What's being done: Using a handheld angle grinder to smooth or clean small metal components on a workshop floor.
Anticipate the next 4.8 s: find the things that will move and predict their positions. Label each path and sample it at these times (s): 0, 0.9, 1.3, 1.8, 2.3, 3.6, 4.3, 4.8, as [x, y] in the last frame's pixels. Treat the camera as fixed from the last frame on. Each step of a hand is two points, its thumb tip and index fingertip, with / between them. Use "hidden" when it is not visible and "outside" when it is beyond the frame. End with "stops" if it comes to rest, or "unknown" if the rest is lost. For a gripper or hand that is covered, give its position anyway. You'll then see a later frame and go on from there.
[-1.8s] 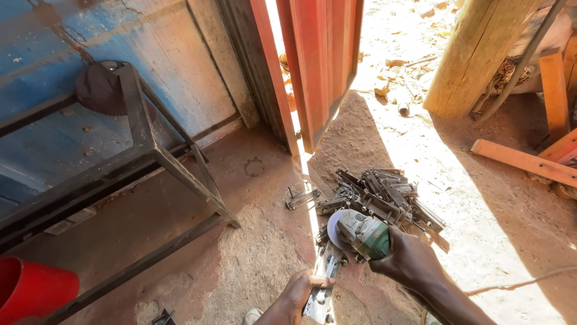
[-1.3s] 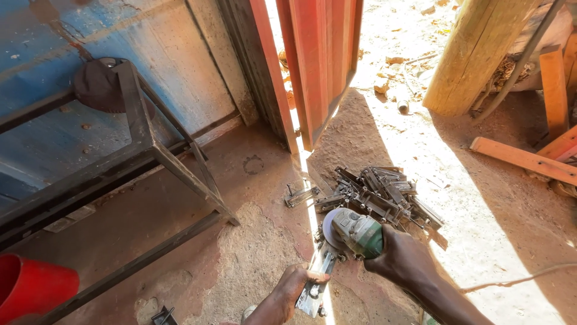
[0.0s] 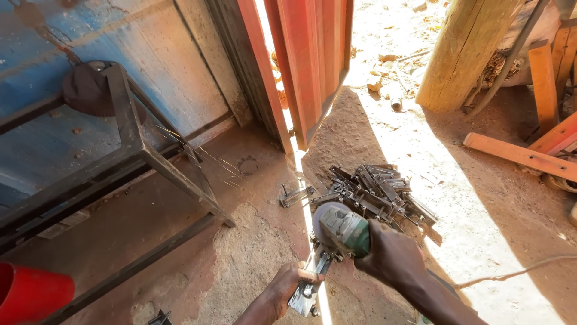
green angle grinder: [345, 230] [364, 221] [349, 227] [346, 228] [345, 229] [343, 227] [350, 225] [362, 219]
metal bracket with bolts: [311, 279] [314, 269] [309, 271] [308, 267] [306, 264] [310, 272] [311, 269] [306, 261]
left hand: [322, 277]/[314, 272] [321, 272]/[316, 270] [316, 267]/[317, 265] [316, 267]/[312, 260] [315, 261]/[312, 260] [320, 268]/[314, 266] [322, 267]/[311, 264] [315, 262]/[312, 252]
right hand: [358, 260]/[362, 235] [370, 251]/[379, 229] [357, 261]/[365, 239] [356, 262]/[365, 243] [355, 262]/[365, 235] [355, 258]/[363, 232] [355, 256]/[370, 237] [366, 251]/[376, 227]

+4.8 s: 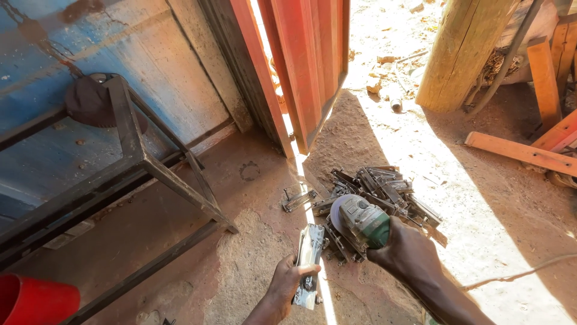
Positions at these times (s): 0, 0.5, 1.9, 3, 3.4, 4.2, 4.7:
green angle grinder: [364, 222] [360, 221] [364, 226] [349, 240] [357, 229] [397, 206] [388, 210]
metal bracket with bolts: [308, 266] [313, 267] [295, 250] [288, 239] [279, 245] hidden hidden
left hand: [318, 267]/[314, 257] [323, 266]/[315, 258] [271, 228]/[283, 235] [256, 231]/[272, 233] [245, 239]/[263, 240] [300, 277]/[291, 286] [361, 286]/[348, 273]
right hand: [369, 254]/[378, 230] [366, 254]/[374, 236] [369, 259]/[378, 237] [358, 273]/[368, 256] [365, 262]/[377, 243] [398, 238]/[408, 217] [391, 242]/[401, 221]

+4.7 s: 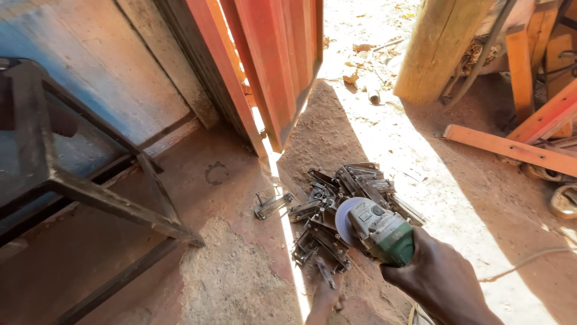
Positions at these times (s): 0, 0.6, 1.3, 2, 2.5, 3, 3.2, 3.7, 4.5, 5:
green angle grinder: [380, 232] [351, 238] [340, 249] [338, 265] [331, 266] [330, 263] [329, 265] [328, 264] [325, 262] [331, 258]
metal bracket with bolts: [326, 274] [294, 272] [276, 275] [286, 279] [284, 276] stops
left hand: [345, 299]/[331, 284] [312, 302]/[297, 270] [273, 315]/[278, 274] [287, 301]/[290, 286] [271, 297]/[286, 280] [264, 294]/[281, 277] [266, 292]/[281, 275] [269, 292]/[282, 280] [269, 291]/[282, 276] [268, 294]/[282, 275]
right hand: [384, 274]/[395, 245] [356, 281]/[364, 259] [339, 295]/[348, 258] [344, 308]/[358, 288] [337, 312]/[347, 286] [336, 308]/[344, 280] [337, 310]/[342, 276] [334, 310]/[342, 282] [330, 310]/[340, 276] [334, 307]/[342, 268]

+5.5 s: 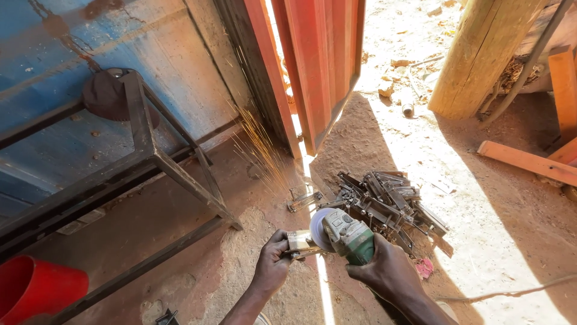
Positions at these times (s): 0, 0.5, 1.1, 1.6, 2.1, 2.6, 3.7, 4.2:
green angle grinder: [347, 236] [358, 230] [362, 231] [363, 228] [362, 228] [359, 230] [359, 234] [351, 244]
metal bracket with bolts: [308, 241] [309, 239] [307, 238] [301, 234] [304, 235] [305, 235] [298, 252] [299, 238]
left hand: [292, 257]/[304, 244] [293, 254]/[305, 243] [293, 256]/[302, 243] [288, 250]/[300, 237] [291, 253]/[303, 241] [292, 252]/[303, 242] [283, 245]/[281, 235] [286, 232]/[289, 234]
right hand: [346, 272]/[356, 252] [353, 263]/[365, 243] [355, 263]/[369, 242] [356, 263]/[371, 231] [356, 262]/[370, 233] [355, 265]/[369, 235] [356, 270]/[367, 245] [345, 276]/[354, 258]

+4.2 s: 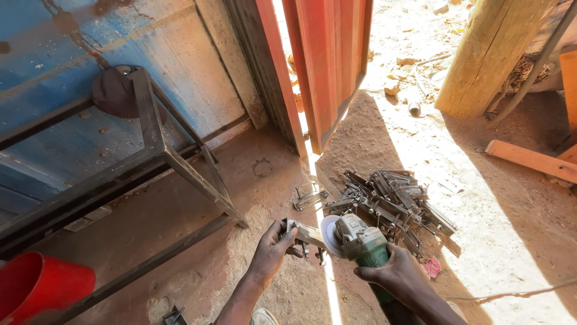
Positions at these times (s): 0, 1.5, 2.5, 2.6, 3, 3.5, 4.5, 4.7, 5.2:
green angle grinder: [361, 242] [350, 240] [349, 241] [349, 242] [351, 244] [348, 242] [349, 243] [352, 245] [375, 261]
left hand: [296, 230]/[299, 231] [296, 234]/[303, 233] [296, 233]/[302, 232] [295, 233]/[302, 232] [292, 231]/[299, 232] [291, 231]/[296, 232] [287, 231]/[291, 230] [283, 228]/[287, 226] [287, 227]/[293, 224]
right hand: [355, 273]/[364, 256] [344, 274]/[354, 244] [343, 274]/[353, 247] [344, 274]/[355, 247] [344, 275]/[355, 249] [341, 275]/[353, 251] [342, 274]/[354, 253] [344, 274]/[357, 255] [364, 294]/[375, 274]

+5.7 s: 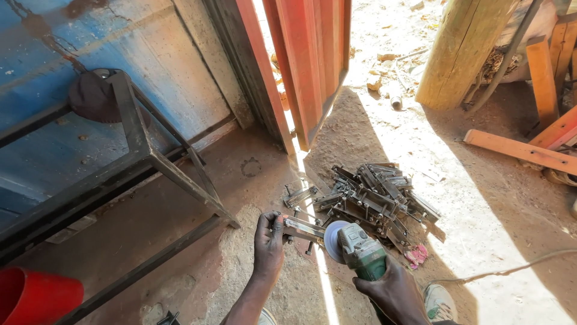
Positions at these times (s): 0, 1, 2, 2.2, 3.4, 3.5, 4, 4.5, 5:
green angle grinder: [361, 251] [348, 253] [356, 249] [358, 251] [366, 247] [366, 244] [358, 245] stops
metal bracket with bolts: [305, 230] [302, 236] [299, 232] [299, 231] [292, 228] stops
left hand: [280, 219]/[283, 221] [286, 226]/[289, 227] [274, 220]/[278, 222] [274, 220]/[276, 222] [259, 217]/[266, 216] [259, 216]/[266, 216] [268, 219]/[271, 219] [257, 220]/[264, 218] [261, 218]/[266, 218]
right hand: [353, 281]/[364, 263] [340, 286]/[354, 259] [346, 281]/[362, 255] [350, 280]/[362, 255] [358, 280]/[371, 251] [357, 275]/[369, 251] [349, 278]/[364, 256] [353, 277]/[367, 255] [350, 277]/[361, 256]

